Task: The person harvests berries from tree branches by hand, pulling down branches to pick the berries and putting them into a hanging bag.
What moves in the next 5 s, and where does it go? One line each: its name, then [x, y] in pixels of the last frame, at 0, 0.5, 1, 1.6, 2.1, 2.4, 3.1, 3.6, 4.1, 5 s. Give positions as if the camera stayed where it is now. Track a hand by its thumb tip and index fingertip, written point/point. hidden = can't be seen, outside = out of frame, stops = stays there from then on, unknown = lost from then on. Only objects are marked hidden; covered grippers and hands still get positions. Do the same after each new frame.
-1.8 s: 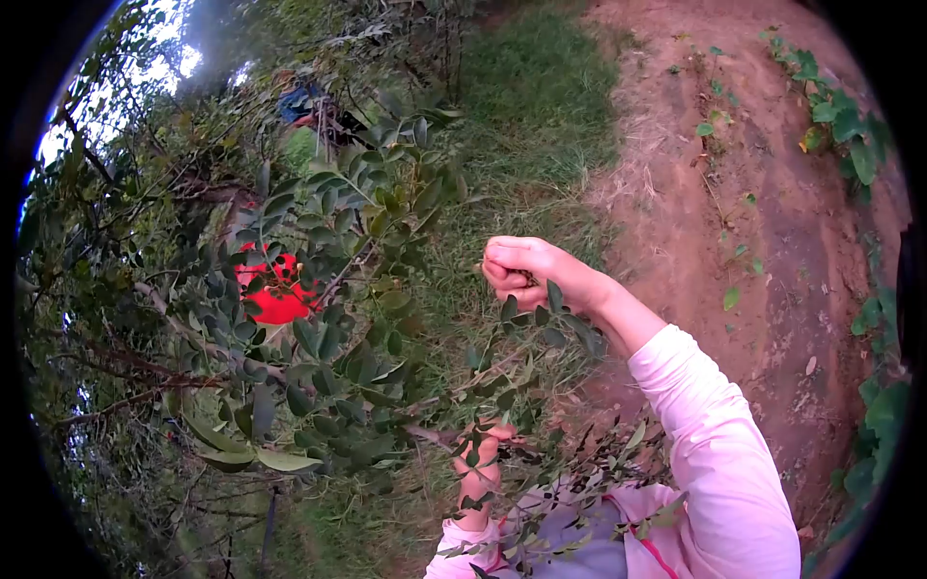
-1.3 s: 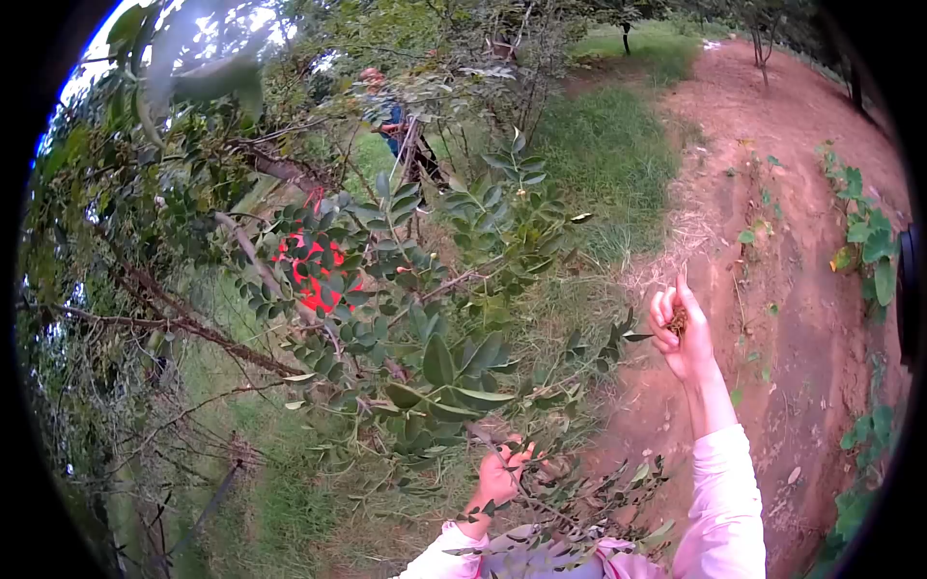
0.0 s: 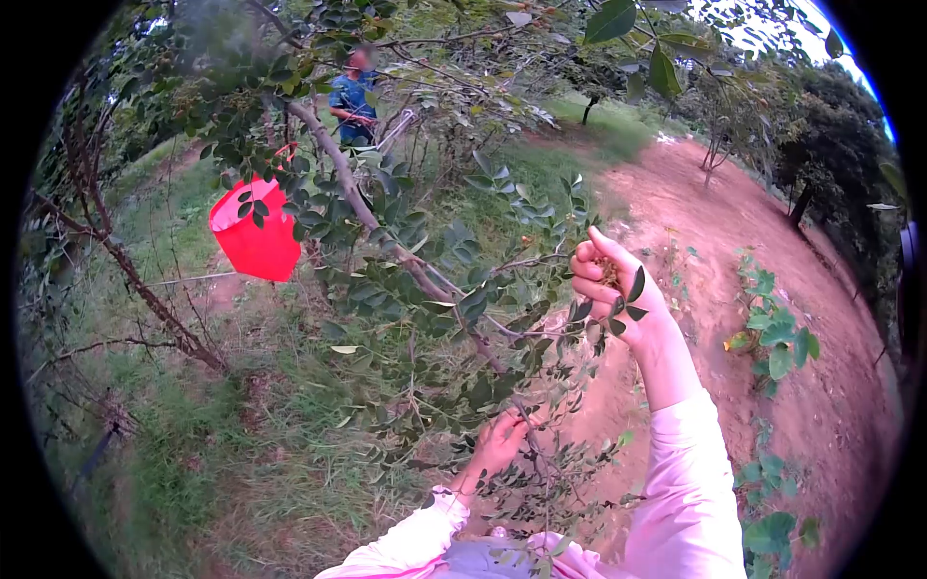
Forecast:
thick leafy tree branch: [435, 289] [430, 260] [436, 249] [442, 252] [444, 268] [437, 272] [413, 270] [419, 263] [427, 268] [427, 265]
thin leafy tree branch: [637, 36] [637, 36] [637, 36] [637, 36] [637, 36] [637, 36] outside outside outside outside
handful of small berries: [608, 271] [557, 274] [660, 320] hidden hidden hidden hidden [672, 228] hidden hidden
right hand: [600, 233]/[585, 252] [536, 238]/[523, 245] [663, 283]/[661, 287] [717, 208]/[680, 193] [560, 106]/[547, 113] [520, 88]/[519, 107] [536, 104]/[544, 119] [667, 194]/[659, 195] [609, 40]/[580, 56] [557, 70]/[560, 89]

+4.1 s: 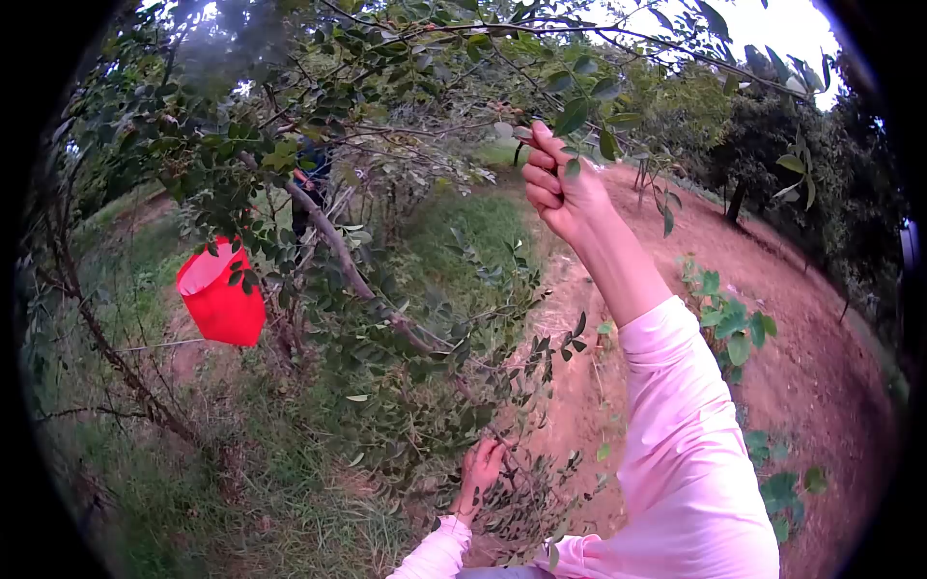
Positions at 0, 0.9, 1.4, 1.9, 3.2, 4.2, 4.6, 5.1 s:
thick leafy tree branch: [398, 321] [397, 319] [390, 320] [385, 318] [381, 326] [369, 324] stops
thin leafy tree branch: [601, 30] [599, 42] [600, 119] [594, 103] [610, 77] [590, 24] [585, 54] [572, 28]
handful of small berries: hidden hidden [525, 238] [622, 296] [533, 192] [641, 148] [631, 170] hidden
right hand: [543, 123]/[520, 136] [503, 152]/[506, 166] [508, 211]/[520, 226] [608, 264]/[607, 277] [522, 168]/[525, 181] [639, 107]/[629, 139] [633, 150]/[629, 165] [694, 242]/[692, 257]

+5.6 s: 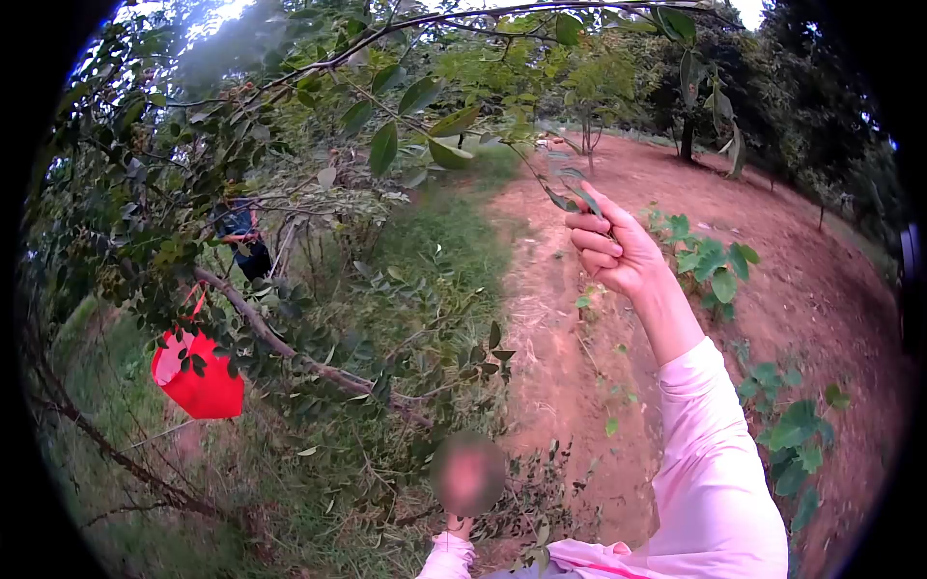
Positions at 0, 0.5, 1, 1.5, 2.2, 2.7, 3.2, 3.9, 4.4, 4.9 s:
thick leafy tree branch: [322, 371] [319, 369] [321, 368] [320, 367] [339, 350] [336, 311] [331, 294] [324, 314] [331, 308] [343, 319]
thin leafy tree branch: [398, 25] [375, 3] [399, 12] [398, 25] [405, 16] hidden hidden hidden hidden hidden
left hand: [473, 456]/[478, 452] [471, 458]/[477, 457] [475, 456]/[480, 454] [476, 458]/[482, 455] [479, 447]/[484, 442] [493, 407]/[493, 403] [483, 375]/[483, 374] [480, 399]/[477, 389] [485, 446]/[478, 433] [257, 339]/[257, 329]
right hand: [595, 187]/[589, 207] [570, 95]/[546, 139] [541, 137]/[552, 160] [539, 137]/[548, 158] [671, 293]/[666, 305] [598, 454]/[599, 475] [550, 463]/[534, 481] [434, 362]/[432, 356] [431, 351]/[425, 341] [424, 358]/[417, 347]

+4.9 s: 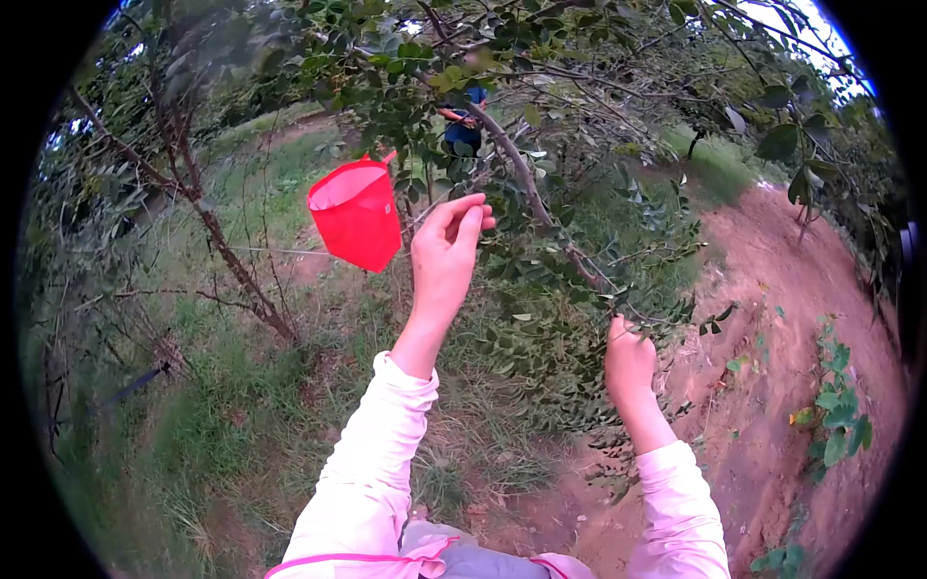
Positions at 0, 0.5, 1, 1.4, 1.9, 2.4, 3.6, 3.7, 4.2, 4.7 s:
thick leafy tree branch: [565, 246] [537, 213] [531, 214] [532, 222] [494, 148] [489, 113] [507, 117] [507, 115] [496, 111] [499, 111]
left hand: [476, 213]/[479, 202] [503, 153]/[514, 157] [498, 156]/[514, 153] [494, 157]/[506, 164] [503, 165]/[512, 167] [484, 163]/[495, 164] [521, 135]/[533, 138] [522, 134]/[534, 137] [519, 138]/[533, 144] [519, 140]/[531, 144]
right hand: [621, 338]/[622, 322] [606, 351]/[606, 350] [599, 355]/[598, 357] [603, 372]/[604, 368] [572, 397]/[577, 392] [329, 167]/[323, 176] [374, 171]/[375, 171] [380, 156]/[382, 158] [400, 141]/[399, 146] [384, 142]/[376, 159]

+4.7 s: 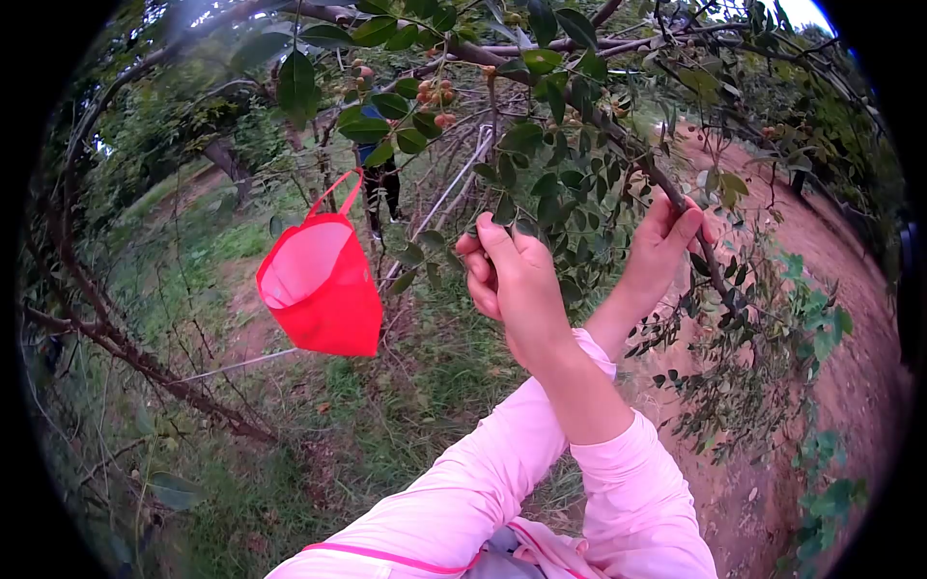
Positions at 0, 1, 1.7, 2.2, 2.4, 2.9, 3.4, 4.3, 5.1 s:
handful of small berries: [481, 249] [478, 142] [450, 130] [490, 252] [494, 188] [524, 141] [474, 123] [386, 134] [380, 114]
right hand: [488, 218]/[468, 250] [502, 84]/[445, 121] [443, 59]/[416, 112] [489, 209]/[460, 255] [515, 139]/[463, 157] [512, 74]/[503, 129] [472, 67]/[460, 101] [387, 85]/[368, 99] [367, 50]/[348, 75]

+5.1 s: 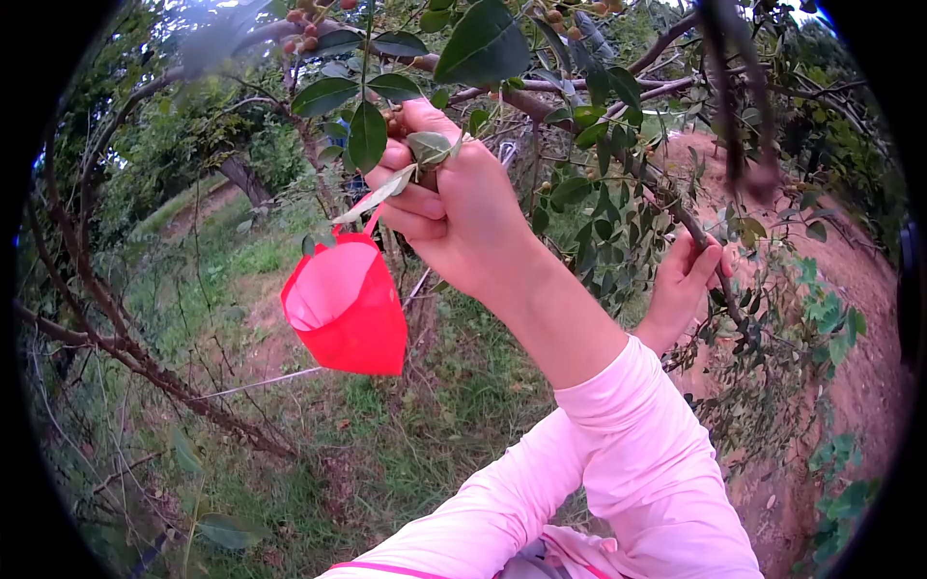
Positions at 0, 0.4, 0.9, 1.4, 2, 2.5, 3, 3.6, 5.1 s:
thick leafy tree branch: [659, 188] [661, 197] [670, 208] [671, 207] [683, 220] [675, 215] stops
handful of small berries: [426, 174] [431, 188] [505, 326] [651, 335] hidden hidden [595, 267] [601, 231] [628, 334]
right hand: [410, 106]/[393, 133] [417, 113]/[406, 142] [492, 287]/[488, 299] [654, 278]/[625, 277] [615, 205]/[619, 180] [612, 201]/[613, 184] [607, 217]/[585, 222] [609, 192]/[588, 171] [629, 298]/[617, 316]

